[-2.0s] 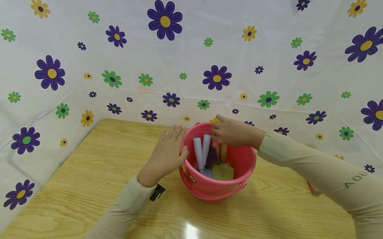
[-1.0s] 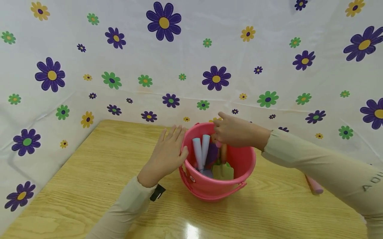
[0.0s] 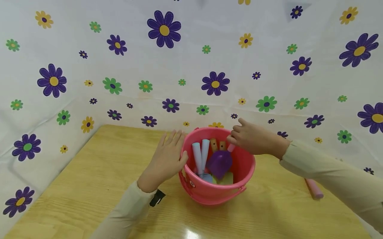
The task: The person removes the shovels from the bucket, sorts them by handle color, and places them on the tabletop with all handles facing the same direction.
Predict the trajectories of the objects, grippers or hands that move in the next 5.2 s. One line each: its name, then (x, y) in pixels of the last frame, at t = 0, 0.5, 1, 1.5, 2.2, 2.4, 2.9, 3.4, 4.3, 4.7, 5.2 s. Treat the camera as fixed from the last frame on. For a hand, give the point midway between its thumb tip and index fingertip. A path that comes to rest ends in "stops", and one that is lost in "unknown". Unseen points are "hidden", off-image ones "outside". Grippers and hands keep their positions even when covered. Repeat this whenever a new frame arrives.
purple shovel with pink handle: (227, 153) (230, 154) (231, 145) (234, 138) (246, 128) (250, 125) (265, 123) (279, 129) (282, 147) (283, 152) (284, 158)
right hand: (230, 142) (233, 143) (237, 137) (243, 132) (255, 127) (258, 125) (272, 129) (283, 136) (284, 152) (285, 158) (286, 164)

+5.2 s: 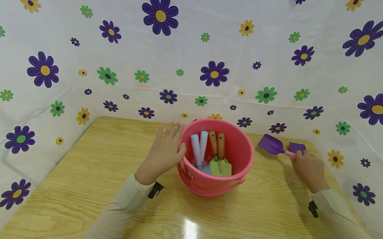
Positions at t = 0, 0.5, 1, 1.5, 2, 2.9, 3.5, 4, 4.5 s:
purple shovel with pink handle: (282, 151) (285, 154) (285, 153) (284, 155) (283, 159) (281, 158) (282, 159) stops
right hand: (283, 156) (285, 159) (285, 160) (286, 161) (282, 167) (275, 163) (275, 166) stops

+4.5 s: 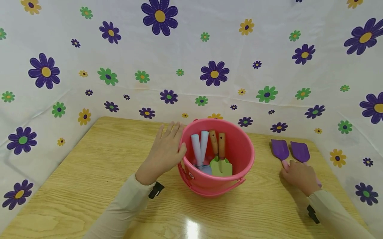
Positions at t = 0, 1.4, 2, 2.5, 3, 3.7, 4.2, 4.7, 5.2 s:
right hand: (276, 167) (273, 138) (255, 125) (234, 125) (219, 130) (211, 143) (210, 149) (212, 148) (214, 151)

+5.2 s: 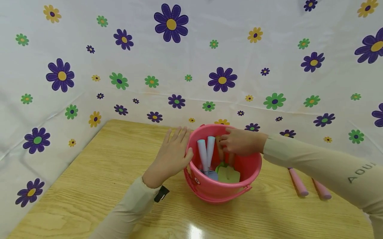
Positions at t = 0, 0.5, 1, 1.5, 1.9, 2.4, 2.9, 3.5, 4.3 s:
pale green shovel with wooden handle: (230, 166) (231, 166) (232, 166) (231, 166) (231, 165) (231, 164) (232, 162) (233, 157) (235, 144)
right hand: (220, 155) (223, 160) (224, 162) (225, 163) (224, 161) (224, 161) (226, 160) (228, 155) (233, 141)

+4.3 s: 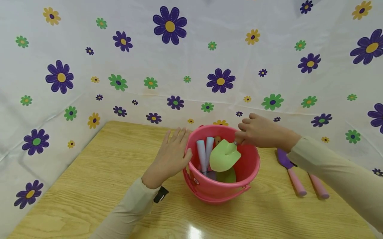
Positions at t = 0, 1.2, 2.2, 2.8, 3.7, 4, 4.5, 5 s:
pale green shovel with wooden handle: (234, 145) (255, 120) (272, 120) (268, 132) (268, 143) (269, 145) (271, 150) (264, 148)
right hand: (232, 141) (253, 119) (270, 123) (265, 134) (264, 144) (265, 147) (267, 151) (259, 149)

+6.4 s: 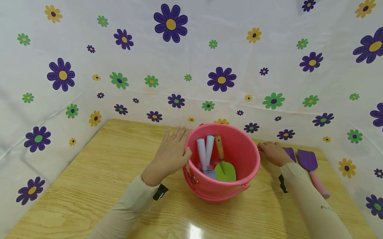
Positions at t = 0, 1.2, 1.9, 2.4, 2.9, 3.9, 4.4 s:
right hand: (247, 150) (246, 150) (246, 149) (247, 142) (250, 131) (222, 133) (211, 146)

